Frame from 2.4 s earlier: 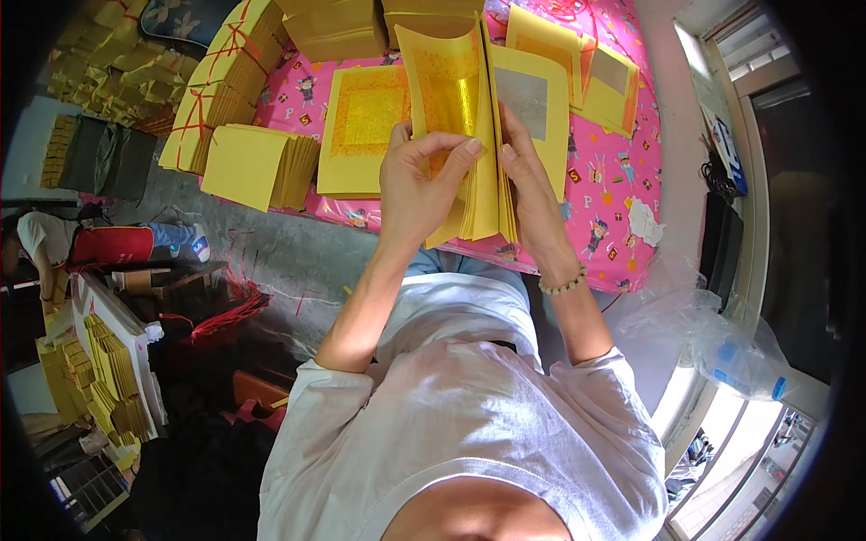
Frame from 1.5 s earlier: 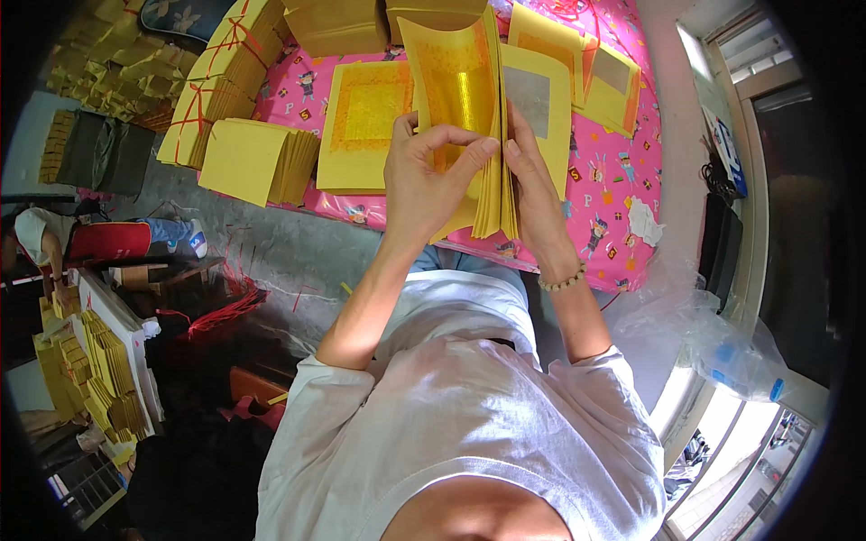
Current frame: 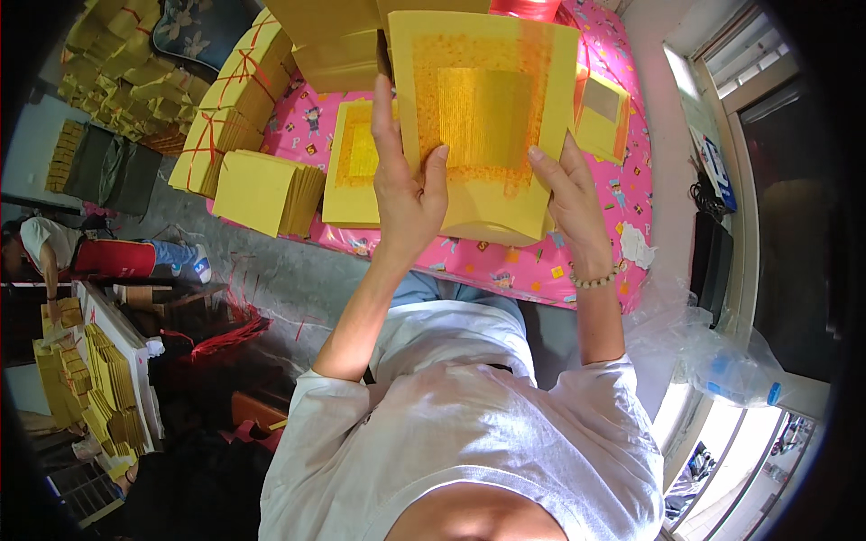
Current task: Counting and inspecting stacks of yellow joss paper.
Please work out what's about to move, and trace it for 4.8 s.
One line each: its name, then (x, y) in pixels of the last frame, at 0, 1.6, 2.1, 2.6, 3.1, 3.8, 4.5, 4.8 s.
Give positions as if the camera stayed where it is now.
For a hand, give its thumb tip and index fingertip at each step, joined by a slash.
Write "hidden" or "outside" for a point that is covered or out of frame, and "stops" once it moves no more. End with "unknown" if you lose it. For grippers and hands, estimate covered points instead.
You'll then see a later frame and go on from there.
sheaf of yellow joss paper with gold foil: (480, 122) (498, 91) (481, 125) (476, 155) (478, 145) (501, 116) (491, 118) (490, 119)
left hand: (440, 147)/(391, 84) (455, 115)/(440, 79) (457, 123)/(449, 100) (438, 146)/(456, 137) (406, 169)/(444, 156) (481, 132)/(475, 91) (481, 115)/(468, 86) (473, 102)/(472, 91)
right hand: (536, 146)/(532, 112) (515, 129)/(518, 116) (517, 152)/(516, 124) (535, 180)/(532, 137) (537, 171)/(530, 137) (537, 137)/(559, 85) (507, 121)/(507, 93) (507, 110)/(497, 99)

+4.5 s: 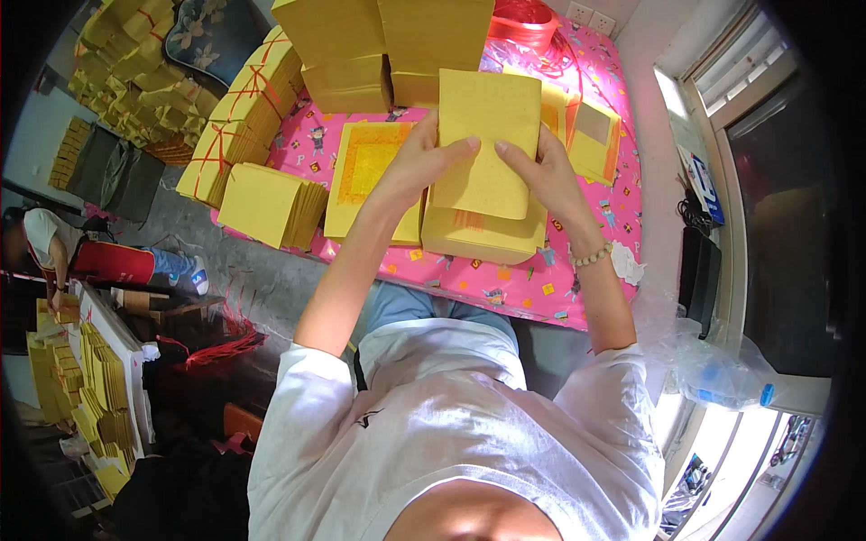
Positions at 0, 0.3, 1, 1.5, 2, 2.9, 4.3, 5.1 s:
sheaf of yellow joss paper with gold foil: (487, 142) (486, 142) (491, 148) (494, 152) (491, 147) (495, 153) (476, 182) (434, 177)
left hand: (478, 139)/(467, 111) (470, 126)/(470, 116) (472, 151)/(467, 122) (476, 154)/(473, 133) (472, 144)/(470, 120) (478, 139)/(480, 126) (446, 172)/(449, 159) (405, 163)/(409, 149)
right hand: (501, 144)/(502, 118) (501, 134)/(493, 124) (514, 133)/(536, 95) (506, 120)/(515, 109) (506, 112)/(520, 93) (512, 139)/(509, 128) (517, 129)/(516, 147) (461, 165)/(458, 172)

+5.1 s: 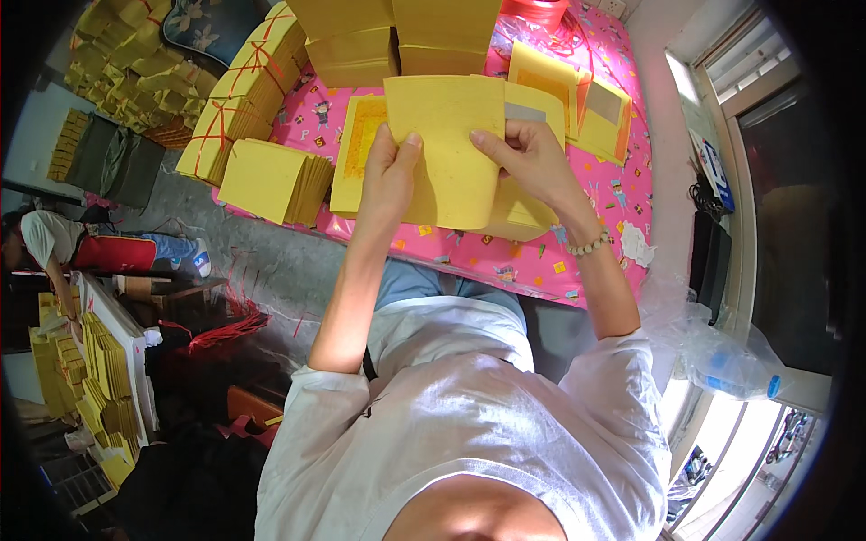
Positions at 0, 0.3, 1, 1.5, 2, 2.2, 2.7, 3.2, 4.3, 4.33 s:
sheaf of yellow joss paper with gold foil: (447, 149) (428, 142) (393, 131) (406, 168) (309, 186) (270, 179) (274, 179) stops
left hand: (416, 135)/(420, 121) (399, 129)/(400, 110) (366, 128)/(366, 110) (377, 169)/(373, 145) (285, 200)/(285, 182) (248, 196)/(253, 182) (258, 189)/(257, 185) (266, 191)/(261, 192) (272, 190)/(244, 192) (273, 189)/(244, 191)
right hand: (475, 137)/(471, 145) (458, 140)/(457, 147) (446, 171)/(456, 181) (433, 129)/(432, 135) (323, 169)/(334, 157) (279, 157)/(292, 148) (279, 156)/(291, 144) (282, 153)/(296, 143) (280, 150)/(281, 164) (280, 151)/(281, 164)

